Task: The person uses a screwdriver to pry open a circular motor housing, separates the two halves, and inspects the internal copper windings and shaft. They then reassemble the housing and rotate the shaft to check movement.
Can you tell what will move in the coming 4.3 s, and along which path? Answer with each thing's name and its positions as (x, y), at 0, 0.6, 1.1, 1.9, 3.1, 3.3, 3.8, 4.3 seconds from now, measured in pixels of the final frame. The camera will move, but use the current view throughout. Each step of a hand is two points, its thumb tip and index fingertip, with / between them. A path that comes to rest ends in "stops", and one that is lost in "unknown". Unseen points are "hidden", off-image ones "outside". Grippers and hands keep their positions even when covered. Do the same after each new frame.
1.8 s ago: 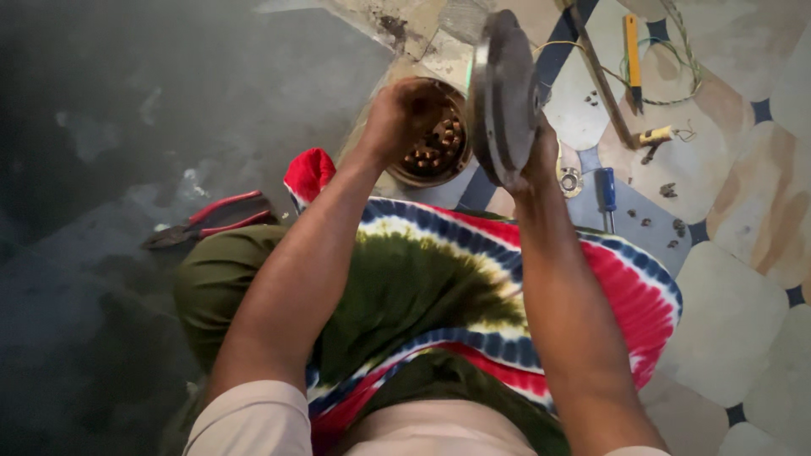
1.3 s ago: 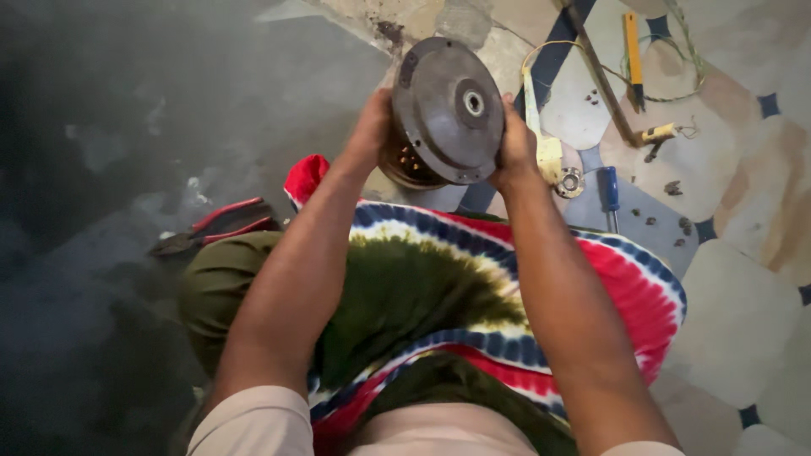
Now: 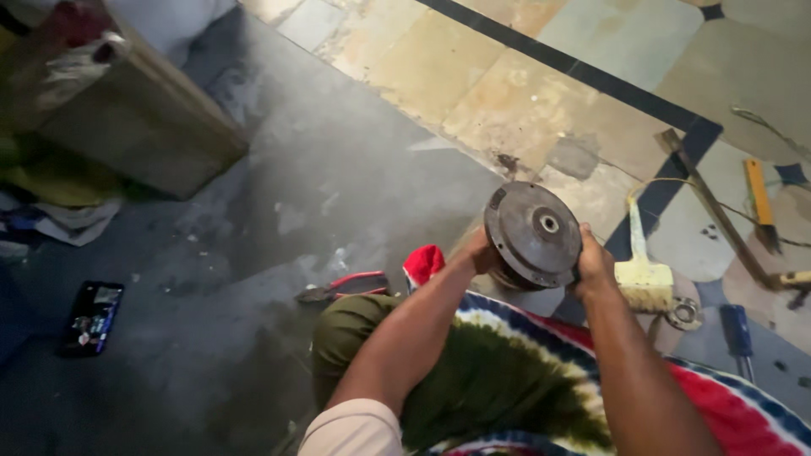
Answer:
round dark metal motor cover: (533, 233) (531, 235) (526, 234) (512, 238) (517, 238) stops
left hand: (518, 242)/(517, 218) (497, 212)/(515, 208) (498, 218)/(510, 209) (488, 235)/(501, 227) (487, 238)/(499, 230) (485, 235)/(497, 229) (467, 206)/(491, 210) (480, 201)/(493, 214)
right hand: (586, 225)/(569, 232) (585, 227)/(569, 235) (579, 226)/(556, 226) (573, 229)/(550, 230) (580, 225)/(557, 228) stops

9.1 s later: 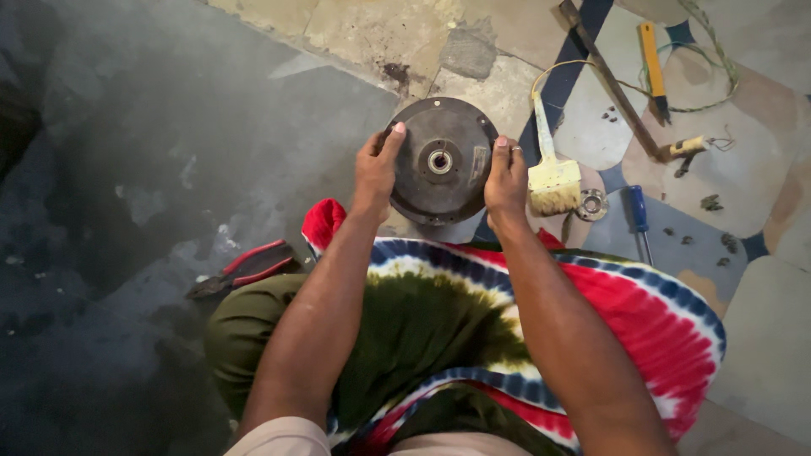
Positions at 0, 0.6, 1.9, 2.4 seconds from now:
round dark metal motor cover: (440, 160) (439, 156) (362, 154) (364, 149)
left hand: (398, 129)/(404, 133) (386, 118)/(402, 132) (353, 138)/(382, 128) (358, 134)/(384, 124)
right hand: (505, 140)/(492, 138) (506, 133)/(492, 140) (442, 158)/(445, 154) (441, 153)/(441, 146)

